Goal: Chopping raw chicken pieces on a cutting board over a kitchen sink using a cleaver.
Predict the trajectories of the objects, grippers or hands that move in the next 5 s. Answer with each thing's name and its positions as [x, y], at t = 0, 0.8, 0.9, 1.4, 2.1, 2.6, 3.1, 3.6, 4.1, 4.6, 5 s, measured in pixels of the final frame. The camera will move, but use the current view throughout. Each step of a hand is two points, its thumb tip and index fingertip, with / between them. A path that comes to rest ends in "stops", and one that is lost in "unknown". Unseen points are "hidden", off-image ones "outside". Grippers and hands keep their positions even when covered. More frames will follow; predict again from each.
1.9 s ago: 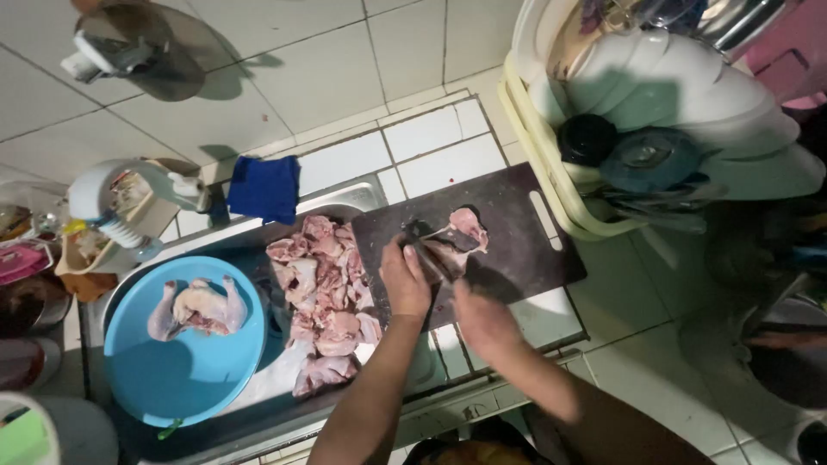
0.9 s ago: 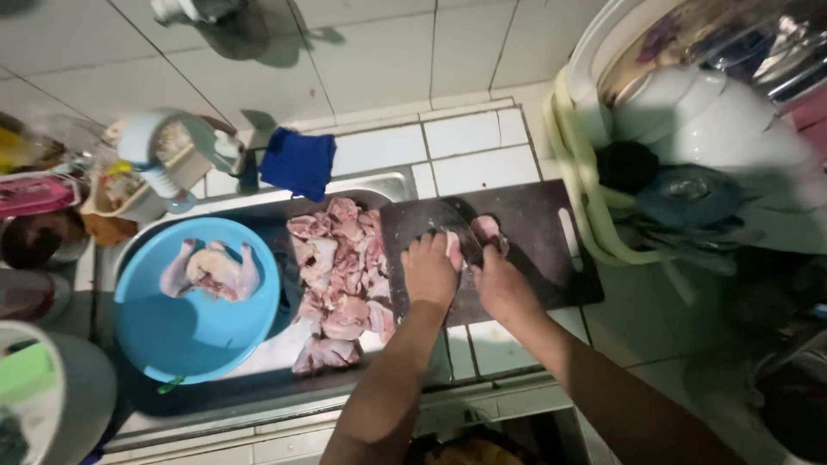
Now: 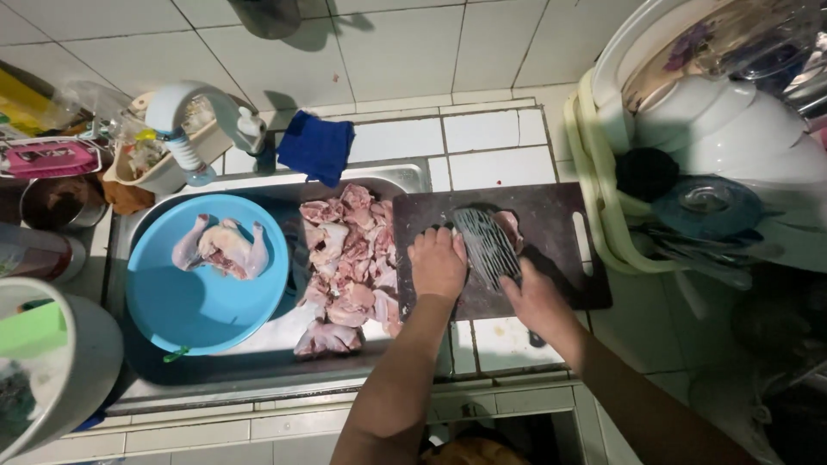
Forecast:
cleaver with striped blade and black handle: [491, 251] [480, 250] [480, 248] [478, 251] [441, 253] [457, 237] [463, 249] [449, 221] [523, 218] [480, 231] [458, 245]
small raw chicken piece: [459, 247] [458, 245] [458, 245] [455, 243] [437, 239] [435, 257] [435, 257] [453, 251] [461, 235] [449, 240] [457, 236]
left hand: [459, 237]/[448, 238] [457, 237]/[447, 237] [456, 237]/[447, 236] [454, 235]/[444, 229] [438, 269]/[414, 240] [402, 234]/[377, 210] [467, 204]/[451, 163] [453, 259]/[434, 232] [452, 258]/[441, 226] [440, 265]/[437, 245] [450, 256]/[441, 238]
right hand: [501, 278]/[515, 267] [488, 278]/[503, 269] [489, 275]/[501, 263] [490, 271]/[500, 266] [451, 294]/[464, 285] [470, 267]/[475, 234] [463, 275]/[467, 237] [460, 251]/[476, 239] [527, 246]/[546, 237] [491, 259]/[506, 239] [467, 276]/[480, 260]

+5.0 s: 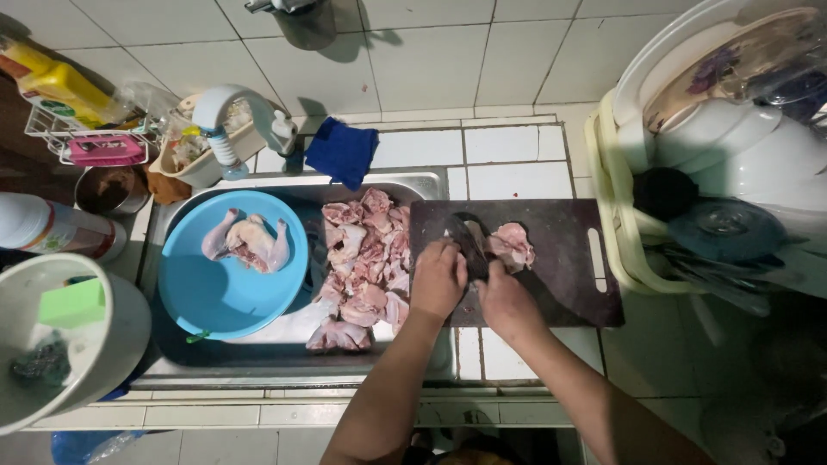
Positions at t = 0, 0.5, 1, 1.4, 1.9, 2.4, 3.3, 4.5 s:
cleaver with striped blade and black handle: [472, 252] [483, 249] [477, 254] [499, 258] [464, 242] [579, 253] [413, 237] [465, 237]
small raw chicken piece: [470, 242] [456, 250] [461, 244] [457, 248] [461, 246] [465, 244] hidden hidden
large raw chicken leg section: [248, 242] [248, 242] [248, 242] [248, 242] [248, 242] [248, 242] [248, 242] [247, 281]
left hand: [462, 261]/[455, 244] [457, 267]/[453, 255] [454, 263]/[449, 240] [437, 266]/[442, 256] [425, 261]/[427, 248] [408, 228]/[402, 218] [364, 230]/[338, 208] [254, 257]/[245, 261]
right hand: [478, 282]/[492, 268] [492, 281]/[507, 258] [488, 287]/[502, 275] [500, 285]/[516, 268] [471, 275]/[480, 252] [579, 277]/[586, 283] [414, 264]/[436, 244] [467, 253]/[468, 265]

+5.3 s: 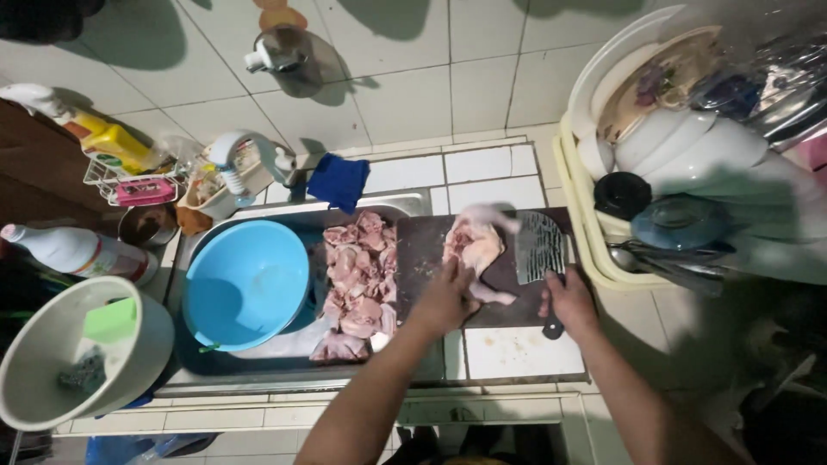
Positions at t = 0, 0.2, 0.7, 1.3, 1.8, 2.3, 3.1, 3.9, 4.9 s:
cleaver with striped blade and black handle: [540, 254] [540, 252] [545, 242] [532, 258] [535, 261] [535, 261] [522, 270] [466, 272] [476, 273]
large raw chicken leg section: [474, 248] [477, 245] [483, 273] [474, 266] [458, 275] [456, 278] [464, 274] [460, 276] [475, 271]
left hand: [480, 306]/[473, 271] [501, 293]/[478, 264] [456, 273]/[456, 235] [458, 271]/[455, 248] [455, 272]/[434, 262] [429, 279]/[427, 277] [438, 278]/[433, 275] [439, 278]/[430, 273] [464, 238]/[446, 223]
right hand: [547, 274]/[549, 278] [551, 269]/[550, 276] [552, 268]/[550, 275] [538, 291]/[561, 265] [461, 261]/[462, 247] [467, 240]/[477, 233] [524, 304]/[538, 291] [479, 306]/[481, 287] [481, 303]/[482, 277]

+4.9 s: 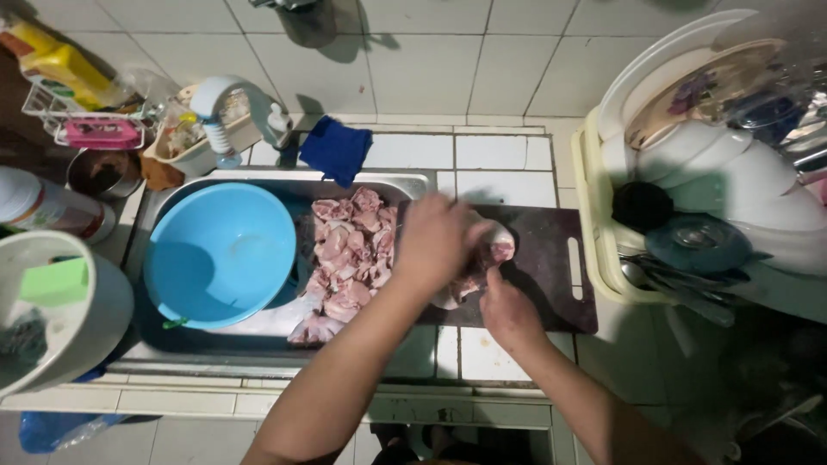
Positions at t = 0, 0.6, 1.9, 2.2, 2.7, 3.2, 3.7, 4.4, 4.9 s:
cleaver with striped blade and black handle: [485, 261] [474, 254] [474, 254] [474, 252] [475, 261] [481, 230] [476, 259] [488, 234] [448, 273]
large raw chicken leg section: [483, 258] [473, 243] [483, 246] [482, 243] [479, 247] [463, 254] [478, 248] [508, 229] [498, 236]
left hand: [491, 227]/[472, 207] [454, 255]/[421, 225] [489, 198]/[472, 171] [443, 244]/[432, 243] [449, 248]/[444, 241] [441, 264]/[432, 247] [421, 297]/[407, 296] [399, 280]/[394, 281] [408, 277]/[397, 300]
right hand: [486, 293]/[490, 266] [487, 298]/[492, 278] [480, 277]/[487, 253] [483, 276]/[493, 266] [487, 281]/[489, 245] [494, 251]/[507, 238] [503, 289]/[500, 274] [491, 268]/[500, 251] [462, 296]/[463, 282]

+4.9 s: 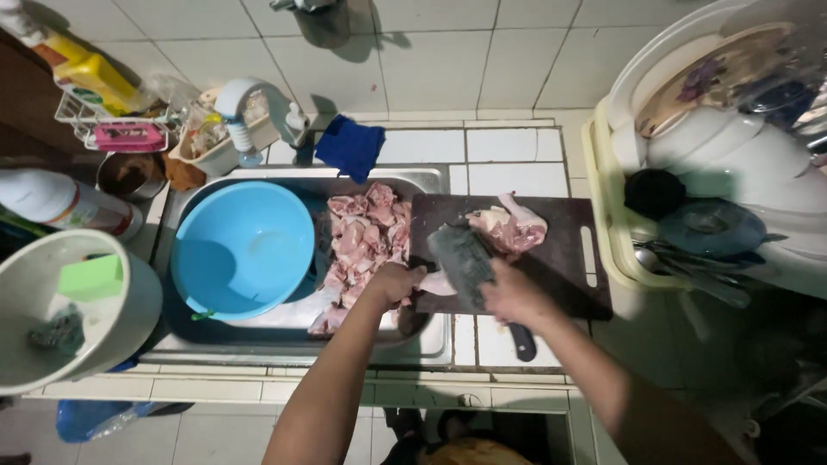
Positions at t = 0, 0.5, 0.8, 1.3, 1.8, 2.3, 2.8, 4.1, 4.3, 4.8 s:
cleaver with striped blade and black handle: [465, 265] [468, 251] [467, 258] [487, 260] [476, 270] [471, 261] [471, 263] [468, 262] [481, 276] [459, 257]
raw chicken drumstick: [435, 283] [443, 272] [441, 276] [458, 271] stops
left hand: [425, 270]/[414, 293] [432, 255]/[427, 261] [422, 258]/[420, 269] [446, 256]/[440, 258] [427, 254]/[425, 262] [431, 261]/[431, 270] [430, 264]/[430, 267] [440, 256]/[418, 255] [433, 258]/[425, 263] [443, 259]/[437, 263]
right hand: [479, 286]/[480, 273] [483, 262]/[482, 258] [481, 272]/[488, 262] [503, 278]/[511, 263] [492, 299]/[499, 277] [486, 286]/[495, 272] [491, 293]/[491, 285] [489, 286]/[494, 279] [505, 297]/[507, 289] [481, 271]/[480, 262]

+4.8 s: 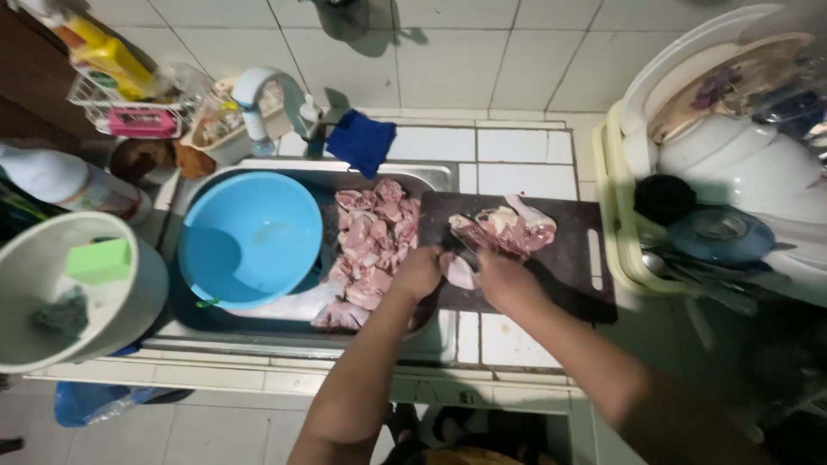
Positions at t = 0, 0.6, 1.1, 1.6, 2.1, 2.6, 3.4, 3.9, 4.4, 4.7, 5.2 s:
cleaver with striped blade and black handle: [465, 253] [506, 288] [484, 279] [477, 269] [486, 281] [478, 266] [498, 284] [514, 290] [540, 274] [525, 269] [522, 255]
raw chicken drumstick: [457, 270] [430, 270] [451, 278] [454, 278] [465, 285] [460, 280] [458, 274] [419, 260] [382, 246] stops
raw chicken thigh piece: [476, 232] [476, 232] [476, 232] [476, 232] [476, 232] [476, 232] [476, 232] [476, 232] [475, 261] [465, 254] [477, 259]
left hand: [449, 254]/[442, 258] [415, 249]/[411, 251] [445, 255]/[436, 257] [447, 250]/[441, 255] [458, 255]/[455, 254] [457, 246]/[455, 245] [447, 247]/[441, 248] [432, 232]/[423, 225] [466, 266]/[454, 246] [468, 257]/[453, 248] [470, 273]/[462, 268]
right hand: [486, 268]/[486, 259] [527, 310]/[536, 298] [507, 291]/[515, 287] [508, 276]/[508, 275] [519, 293]/[522, 293] [507, 287]/[510, 289] [520, 280]/[525, 297] [531, 313]/[541, 307] [545, 314]/[560, 288] [539, 305]/[551, 280] [530, 305]/[545, 285]

